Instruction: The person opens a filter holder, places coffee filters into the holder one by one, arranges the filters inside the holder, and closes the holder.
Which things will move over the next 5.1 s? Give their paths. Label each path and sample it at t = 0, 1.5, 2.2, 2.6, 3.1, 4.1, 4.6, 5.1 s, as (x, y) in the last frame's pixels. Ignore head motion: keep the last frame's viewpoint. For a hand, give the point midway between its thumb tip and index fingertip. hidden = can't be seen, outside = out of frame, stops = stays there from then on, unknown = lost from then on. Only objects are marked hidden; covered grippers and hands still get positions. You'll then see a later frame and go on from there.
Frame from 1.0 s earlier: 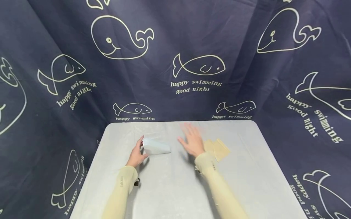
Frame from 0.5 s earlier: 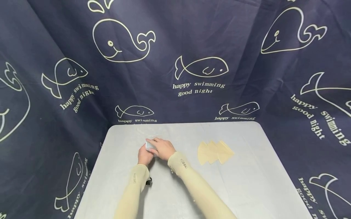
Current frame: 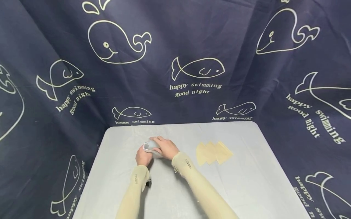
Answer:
white filter holder with clear hinged lid: (152, 148) (159, 151) stops
brown paper coffee filter: (223, 153) (223, 153) (223, 153) (223, 153) (222, 151) (211, 140) (194, 141) (189, 143)
left hand: (153, 150) (152, 152) (152, 152) (152, 152) (152, 152) (146, 145) (179, 140) (184, 142)
right hand: (154, 144) (187, 141) (230, 144) (231, 151) (231, 153) (220, 137) (202, 137) (195, 139)

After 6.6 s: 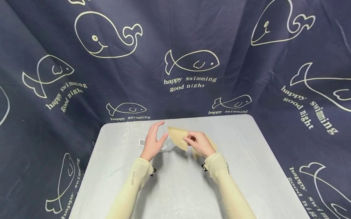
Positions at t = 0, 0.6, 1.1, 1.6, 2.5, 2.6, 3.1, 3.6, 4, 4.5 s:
brown paper coffee filter: (179, 137) (178, 143) (177, 137) (177, 139) (175, 141) (175, 141) (177, 144) (175, 140) stops
left hand: (170, 128) (175, 137) (172, 136) (173, 134) (174, 137) (175, 137) (175, 136) (172, 137) stops

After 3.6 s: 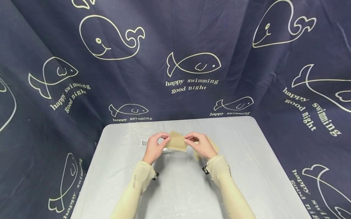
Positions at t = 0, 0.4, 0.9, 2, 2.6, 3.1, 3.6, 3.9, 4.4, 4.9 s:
white filter holder with clear hinged lid: (144, 145) (144, 145) (144, 145) (155, 148) (152, 148) (151, 148) (151, 147) (151, 147) (151, 147) (152, 142)
brown paper coffee filter: (177, 141) (177, 141) (175, 141) (154, 137) (150, 141) stops
left hand: (174, 138) (174, 137) (171, 138) (151, 143) (150, 143) (150, 143) (150, 143) (150, 143) (150, 145) (147, 138)
right hand: (187, 141) (186, 142) (185, 141) (164, 136) (161, 141) (161, 145) (161, 145) (161, 145) (163, 141) (193, 130)

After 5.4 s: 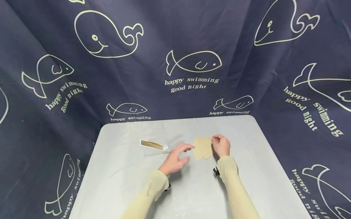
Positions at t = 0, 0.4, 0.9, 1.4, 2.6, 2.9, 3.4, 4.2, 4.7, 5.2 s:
brown paper coffee filter: (207, 147) (208, 147) (207, 141) (200, 137) (184, 143) (183, 143) (181, 139) (178, 142) (177, 144) (175, 145)
left hand: (195, 152) (205, 160) (200, 154) (191, 141) (179, 137) (177, 138) (175, 138) (174, 140) (174, 139) (171, 140)
right hand: (217, 138) (215, 146) (216, 140) (208, 137) (192, 143) (192, 143) (191, 140) (189, 141) (187, 143) (186, 143)

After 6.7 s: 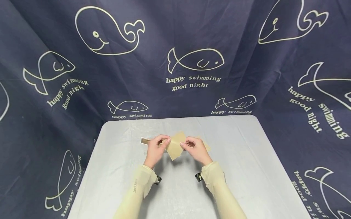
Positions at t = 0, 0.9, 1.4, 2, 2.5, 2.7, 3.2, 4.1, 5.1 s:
brown paper coffee filter: (176, 146) (176, 144) (176, 146) (174, 144) (174, 144) (173, 143) (161, 135) (149, 141) (151, 142)
left hand: (173, 139) (173, 139) (173, 139) (170, 139) (170, 140) (168, 139) (145, 137) (148, 145) (148, 144)
right hand: (185, 144) (188, 143) (183, 147) (185, 143) (183, 143) (182, 142) (171, 136) (160, 145) (162, 145)

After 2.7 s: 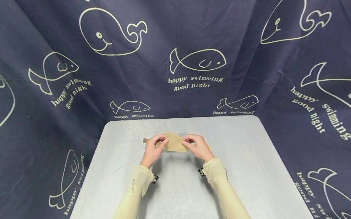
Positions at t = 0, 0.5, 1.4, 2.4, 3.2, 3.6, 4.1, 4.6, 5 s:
white filter holder with clear hinged lid: (145, 142) (145, 142) (150, 145) (152, 145) stops
brown paper coffee filter: (175, 143) (163, 134) (151, 141) (153, 142) stops
brown paper coffee filter: (209, 147) (209, 147) (209, 147) (209, 147) (209, 147) (209, 147) (199, 140) (198, 122) (189, 130)
left hand: (170, 139) (147, 137) (149, 145) (150, 143) (168, 148) (192, 156) (192, 157) (187, 143) (188, 141)
right hand: (184, 142) (173, 136) (161, 145) (164, 144) (209, 131) (213, 145) (212, 149) (215, 137) (201, 142)

